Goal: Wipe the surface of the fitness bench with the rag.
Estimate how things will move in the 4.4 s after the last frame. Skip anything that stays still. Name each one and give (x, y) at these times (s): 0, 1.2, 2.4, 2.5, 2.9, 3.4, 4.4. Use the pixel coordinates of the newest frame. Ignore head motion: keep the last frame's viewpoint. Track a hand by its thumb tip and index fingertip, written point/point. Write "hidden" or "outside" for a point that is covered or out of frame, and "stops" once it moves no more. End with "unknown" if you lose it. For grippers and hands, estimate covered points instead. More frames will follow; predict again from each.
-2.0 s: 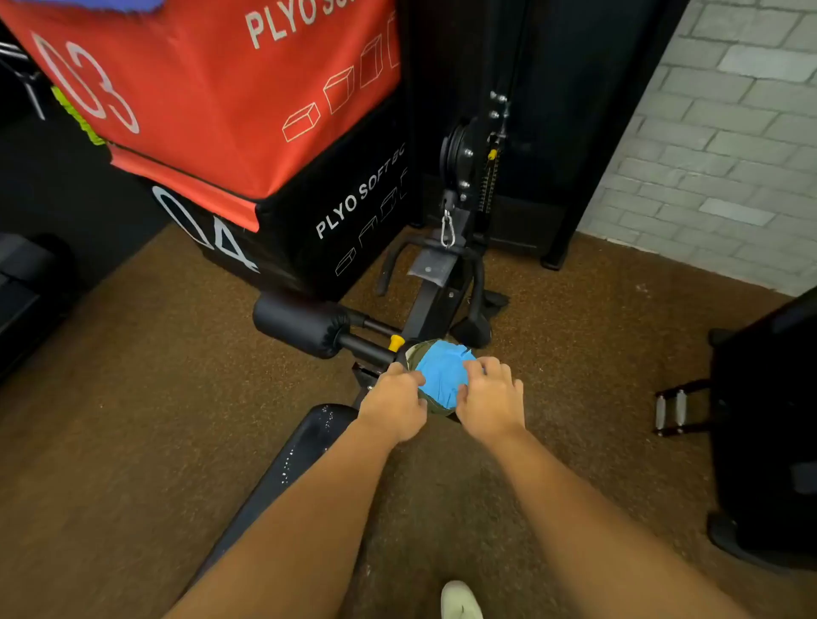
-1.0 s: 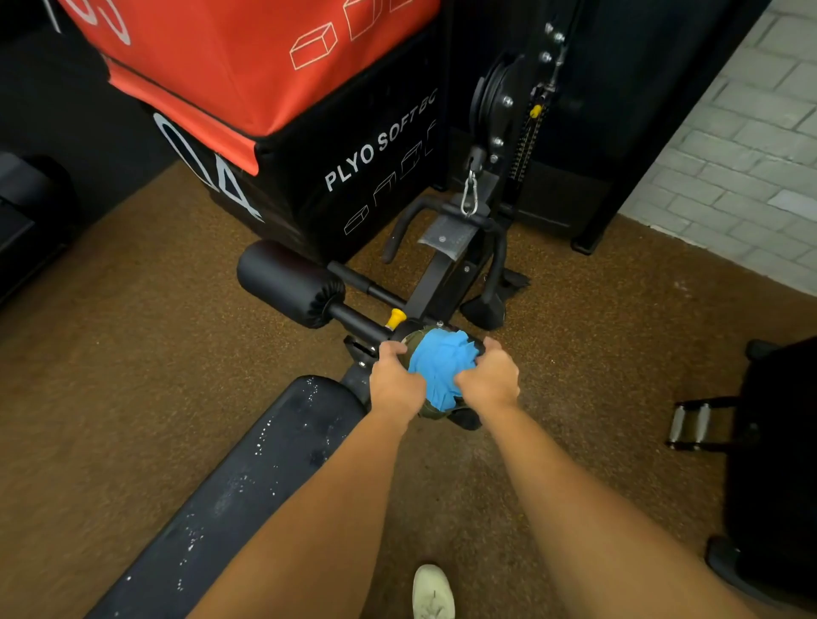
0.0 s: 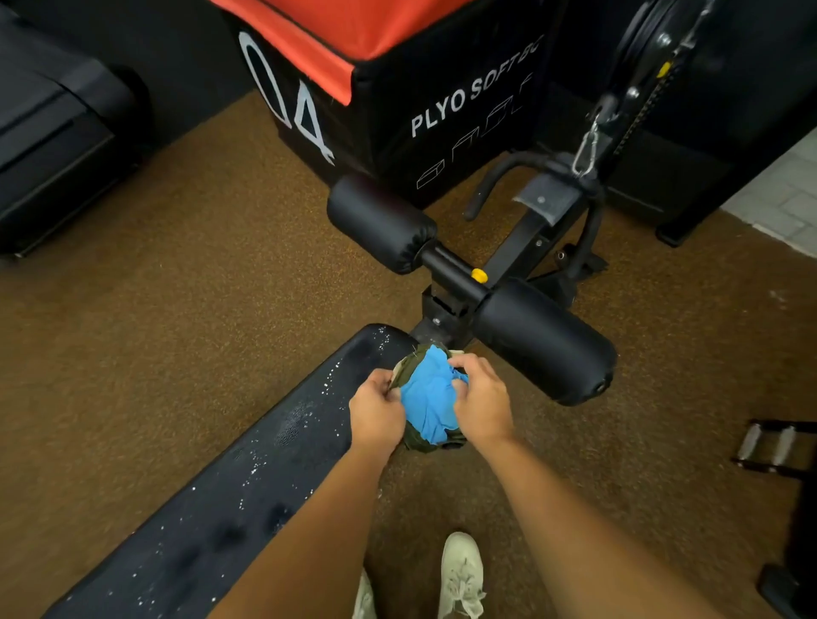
blue and camouflage rag: (430, 397) (404, 383) (415, 368) (405, 377) (399, 384) (396, 398) (415, 377)
left hand: (392, 394)/(403, 382) (359, 395)/(350, 370) (355, 394)/(339, 370) (353, 394)/(339, 370) (353, 395)/(339, 371) stops
right hand: (457, 379)/(450, 362) (371, 402)/(387, 372) (387, 374)/(408, 350) (378, 392)/(393, 365) (375, 399)/(390, 372) (376, 416)/(386, 387) (390, 379)/(413, 359)

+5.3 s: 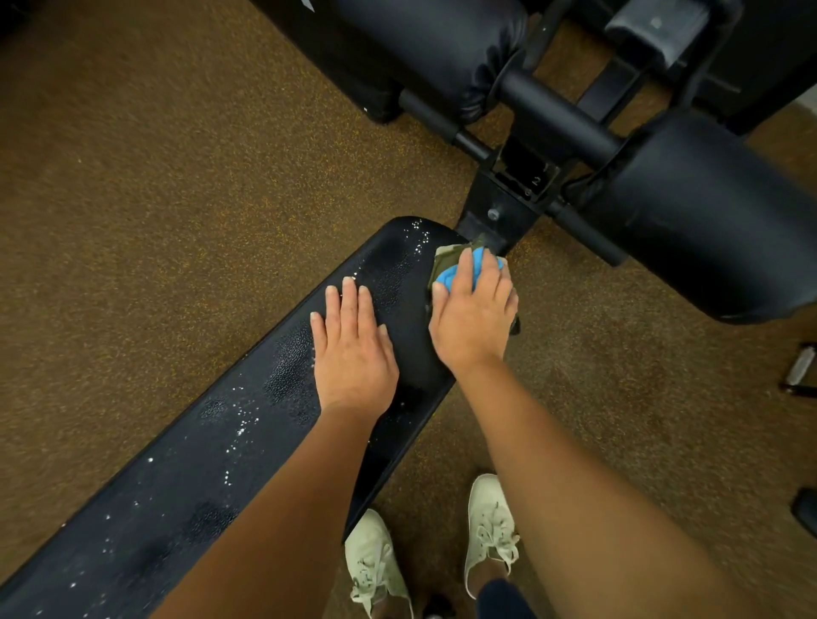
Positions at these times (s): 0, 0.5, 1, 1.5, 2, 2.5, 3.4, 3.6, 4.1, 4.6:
blue and camouflage rag: (470, 286) (486, 285) (488, 293) (487, 283) (474, 275) (469, 278) (448, 252) (416, 268) (429, 265) (423, 253)
left hand: (378, 325)/(356, 290) (378, 325)/(356, 290) (379, 326)/(356, 290) (378, 327)/(356, 290) (378, 328)/(355, 291) (377, 321)/(352, 288) (366, 311)/(337, 282) (364, 312)/(335, 285) (361, 317)/(332, 289) (359, 318)/(334, 292)
right hand: (441, 288)/(472, 261) (464, 279)/(510, 270) (469, 286)/(518, 276) (469, 278)/(511, 263) (449, 274)/(486, 253) (435, 288)/(458, 252) (418, 263)/(429, 220) (394, 294)/(390, 252) (411, 293)/(404, 247) (392, 269)/(397, 227)

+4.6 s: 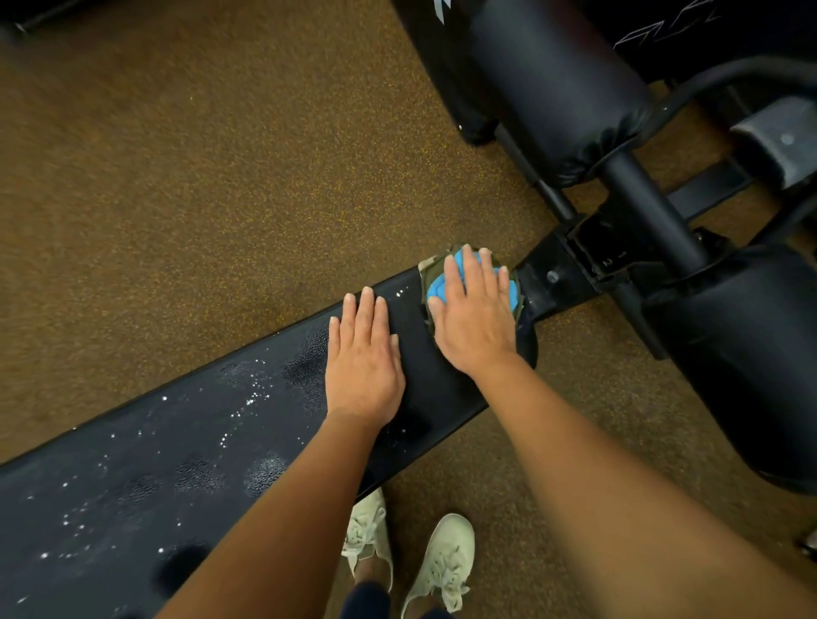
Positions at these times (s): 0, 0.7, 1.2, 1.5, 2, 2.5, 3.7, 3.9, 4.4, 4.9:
blue and camouflage rag: (471, 292) (457, 307) (482, 299) (489, 292) (472, 296) (449, 317) (490, 286) (469, 267) (462, 267) (420, 283)
left hand: (391, 334)/(375, 301) (372, 335)/(362, 300) (369, 333)/(358, 299) (369, 334)/(357, 299) (371, 328)/(360, 296) (372, 325)/(359, 292) (371, 324)/(353, 292) (367, 325)/(346, 294) (361, 330)/(334, 299) (348, 333)/(321, 306)
right hand: (437, 298)/(455, 259) (431, 322)/(440, 284) (446, 297)/(470, 267) (459, 292)/(482, 262) (435, 296)/(461, 267) (412, 322)/(433, 292) (471, 278)/(503, 260) (443, 250)/(470, 240) (437, 256)/(464, 245) (388, 288)/(402, 273)

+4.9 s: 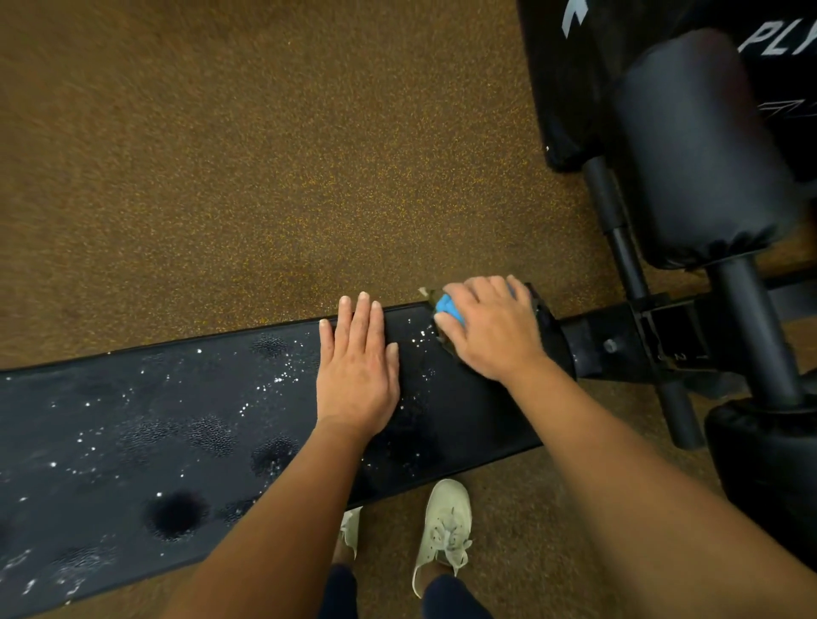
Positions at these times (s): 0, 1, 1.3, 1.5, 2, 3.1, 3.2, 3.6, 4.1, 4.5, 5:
blue and camouflage rag: (475, 313) (449, 311) (448, 311) (406, 320) (408, 342) (395, 384) (414, 372) (411, 390) (407, 389) (391, 412) (378, 441)
left hand: (390, 343)/(371, 306) (345, 345)/(332, 312) (334, 350)/(323, 315) (335, 352)/(324, 317) (333, 354)/(324, 319) (319, 384)/(314, 342) (320, 386)/(312, 346) (321, 388)/(310, 349) (312, 406)/(302, 365) (305, 414)/(295, 371) (297, 417)/(289, 375)
right hand: (443, 310)/(459, 296) (407, 294)/(435, 303) (415, 301)/(441, 298) (366, 315)/(391, 310) (384, 367)/(385, 325) (373, 420)/(372, 365) (390, 403)/(392, 351) (386, 420)/(390, 366) (370, 417)/(386, 360) (355, 443)/(371, 384) (358, 484)/(351, 425)

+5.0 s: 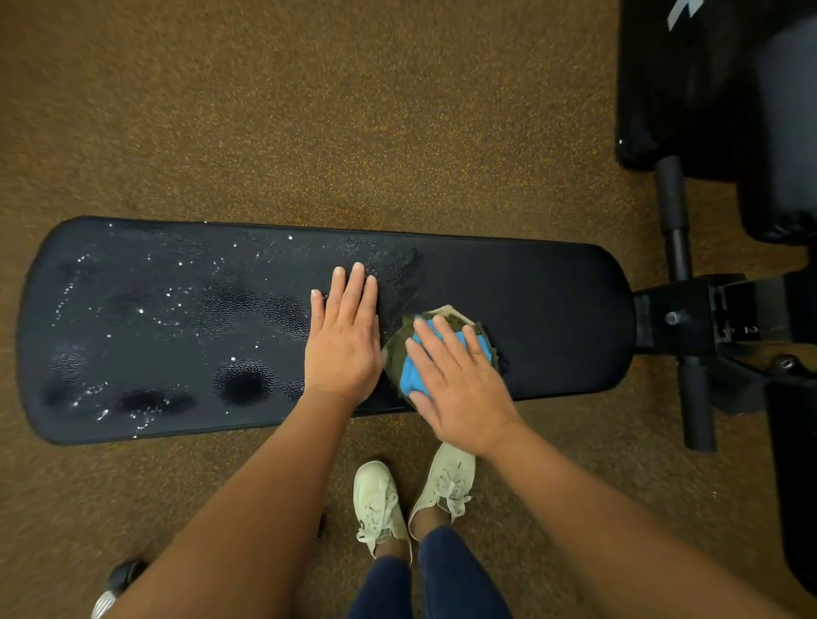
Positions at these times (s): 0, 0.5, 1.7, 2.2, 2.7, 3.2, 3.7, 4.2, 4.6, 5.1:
blue and camouflage rag: (440, 356) (452, 339) (418, 297) (412, 272) (406, 255) (386, 276) (407, 301) (428, 290) (418, 296) (395, 306)
left hand: (371, 317)/(367, 280) (359, 315)/(355, 277) (341, 314)/(331, 278) (328, 311)/(315, 277) stops
right hand: (416, 390)/(417, 337) (435, 369)/(431, 319) (399, 330)/(402, 282) (393, 294)/(394, 251) (376, 272)/(384, 232) (365, 301)/(362, 258) (393, 330)/(388, 286) (403, 309)/(409, 268) (396, 320)/(397, 276) (363, 320)/(375, 276)

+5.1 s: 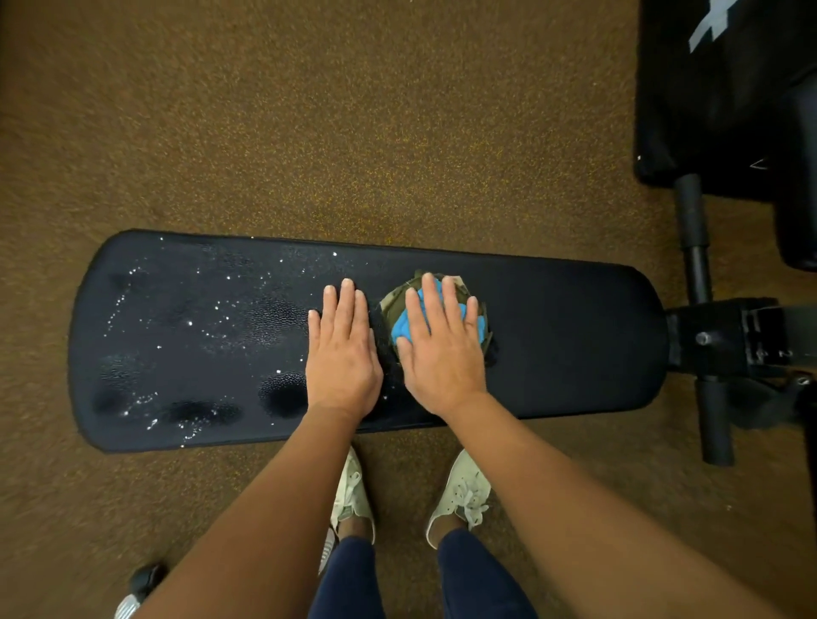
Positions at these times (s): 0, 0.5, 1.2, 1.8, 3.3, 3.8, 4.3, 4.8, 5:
blue and camouflage rag: (435, 323) (425, 336) (442, 338) (429, 376) (447, 370) (426, 384) (433, 392) (430, 397) (465, 396)
left hand: (366, 330)/(354, 293) (364, 336)/(357, 295) (354, 333)/(359, 295) (356, 334)/(357, 295) (358, 337)/(356, 295) (358, 338)/(354, 295) (364, 349)/(370, 308) stops
right hand: (405, 336)/(416, 293) (397, 356)/(408, 312) (406, 343)/(436, 305) (403, 401)/(414, 352) (409, 384)/(428, 341) (392, 403)/(411, 358) (398, 381)/(443, 363) (400, 384)/(450, 389) (446, 378)/(491, 398)

